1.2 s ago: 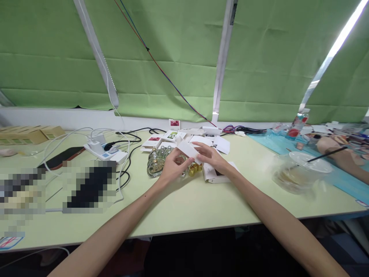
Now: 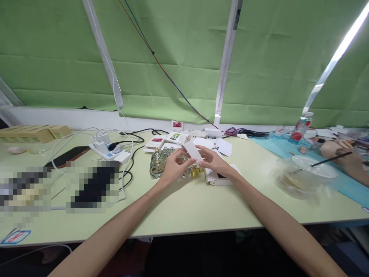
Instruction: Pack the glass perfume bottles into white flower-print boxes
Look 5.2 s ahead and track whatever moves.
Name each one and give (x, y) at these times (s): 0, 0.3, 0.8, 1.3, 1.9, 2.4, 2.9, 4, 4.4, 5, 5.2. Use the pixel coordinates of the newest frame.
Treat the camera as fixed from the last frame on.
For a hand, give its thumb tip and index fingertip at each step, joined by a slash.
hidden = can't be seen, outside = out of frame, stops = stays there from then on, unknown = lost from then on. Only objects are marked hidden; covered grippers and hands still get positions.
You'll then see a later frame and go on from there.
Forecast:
left hand: (195, 160)/(190, 160) (195, 160)/(189, 157) (196, 161)/(189, 158) (196, 162)/(185, 151) (197, 162)/(190, 148) (197, 161)/(188, 147) (196, 160)/(187, 147) (189, 151)/(186, 148) (193, 155)/(188, 148) stops
right hand: (197, 164)/(193, 146) (199, 163)/(193, 145) (198, 167)/(192, 146) (197, 169)/(190, 147) (197, 172)/(188, 152) (197, 172)/(188, 155) (196, 171)/(189, 149) (194, 166)/(192, 147) (195, 166)/(193, 149) (197, 166)/(194, 144) (196, 168)/(194, 143)

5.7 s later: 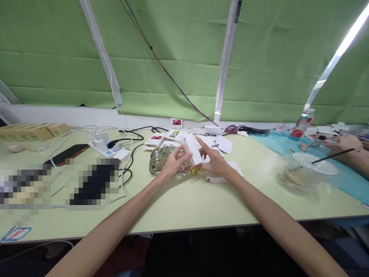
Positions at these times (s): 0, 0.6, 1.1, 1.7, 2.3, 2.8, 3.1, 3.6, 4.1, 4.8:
plain white cardboard box insert: (193, 150) (194, 150) (193, 152) (192, 152) (192, 153) (192, 153) (192, 153) (191, 153) (194, 152) (198, 156)
left hand: (193, 153)/(190, 148) (190, 150)/(189, 148) (190, 150)/(189, 148) (192, 150)/(191, 150) (192, 150)/(192, 150) (191, 150)/(192, 151) (192, 152)/(192, 151) (192, 152)/(190, 148) (200, 166)/(193, 146) (201, 173)/(198, 150)
right hand: (194, 166)/(196, 137) (194, 164)/(194, 138) (193, 165)/(191, 142) (192, 167)/(190, 144) (192, 167)/(188, 147) (191, 168)/(187, 147) (192, 169)/(188, 147) (191, 174)/(189, 144) (201, 157)/(201, 135) (199, 161)/(196, 145)

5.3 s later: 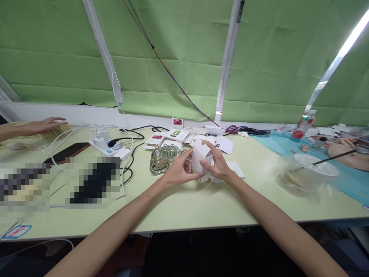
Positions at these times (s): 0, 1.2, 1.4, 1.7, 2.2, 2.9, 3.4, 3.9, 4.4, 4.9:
plain white cardboard box insert: (201, 158) (204, 161) (205, 161) (209, 158) (216, 149) (220, 147) (224, 145) (223, 146) (217, 150) (215, 152)
white flower-print box: (225, 172) (225, 172) (225, 172) (225, 172) (225, 172) (223, 172) (217, 176) (210, 167) (202, 177) (200, 182)
left hand: (204, 175)/(199, 151) (205, 173)/(202, 152) (205, 172)/(203, 155) (201, 161)/(200, 153) (206, 177)/(208, 175) (206, 174)/(211, 175) (196, 161)/(203, 157) (197, 153)/(195, 151) (198, 153)/(197, 155) (202, 165)/(204, 156)
right hand: (200, 161)/(197, 144) (199, 157)/(197, 152) (199, 155)/(197, 150) (207, 145)/(204, 144) (224, 130)/(215, 137) (229, 130)/(220, 135) (234, 129)/(225, 133) (231, 130)/(222, 134) (217, 136)/(214, 140) (213, 140)/(212, 142)

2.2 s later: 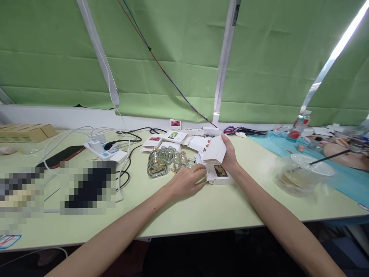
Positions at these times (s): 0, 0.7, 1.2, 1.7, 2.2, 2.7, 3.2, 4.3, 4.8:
plain white cardboard box insert: (214, 151) (218, 149) (222, 146) (221, 147) (215, 151) (213, 154) (215, 152) (217, 149) (221, 147)
white flower-print box: (221, 173) (221, 174) (215, 179) (208, 170) (200, 179) (199, 185) (201, 184) (206, 182) (194, 158)
left hand: (204, 179)/(206, 177) (205, 176)/(210, 177) (194, 163)/(201, 159) (195, 155)/(193, 153) (196, 155)/(195, 157) (200, 167)/(202, 158) (201, 183)/(207, 161) (207, 190)/(201, 164) (205, 176)/(188, 144)
right hand: (222, 132)/(213, 139) (227, 131)/(218, 136) (232, 131)/(222, 135) (229, 131)/(219, 136) (215, 138)/(212, 142) (211, 141)/(210, 144) (215, 138)/(212, 143) (215, 138)/(216, 143) (225, 137)/(225, 139)

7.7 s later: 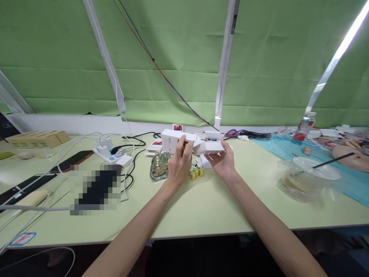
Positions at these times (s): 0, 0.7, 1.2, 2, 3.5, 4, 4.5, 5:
plain white cardboard box insert: (210, 148) (206, 150) (208, 150) (208, 151) (209, 152) (203, 148) stops
left hand: (187, 152)/(190, 140) (187, 154)/(191, 141) (188, 154)/(193, 144) (187, 155)/(197, 143) (189, 158)/(199, 145) (181, 156)/(190, 141) stops
right hand: (221, 140)/(218, 143) (216, 142)/(214, 144) (218, 142)/(215, 145) (217, 143)/(214, 144) (218, 144)/(213, 147) (214, 142)/(208, 144) (211, 140)/(206, 145) (211, 140)/(206, 147)

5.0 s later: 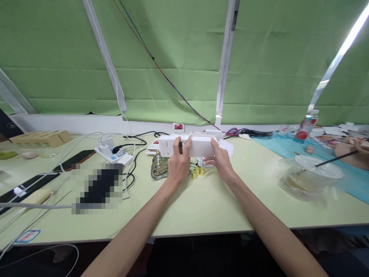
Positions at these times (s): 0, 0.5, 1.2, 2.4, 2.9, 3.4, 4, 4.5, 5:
white flower-print box: (175, 146) (173, 146) (172, 147) (173, 147) (174, 146) (176, 146) (180, 147) (182, 146) (189, 149)
left hand: (182, 156)/(189, 139) (181, 155)/(188, 138) (185, 155)/(185, 136) (187, 155)/(185, 136) (188, 155)/(186, 137) (189, 155)/(187, 137) (192, 155)/(191, 138) (191, 156)/(190, 137) (198, 157)/(193, 141)
right hand: (211, 139)/(206, 146) (209, 139)/(205, 149) (208, 142)/(205, 143) (204, 146)/(206, 145) (214, 141)/(207, 146) (210, 142)/(205, 149) (203, 147)/(200, 152) (204, 150)/(202, 143) (207, 151)/(208, 145)

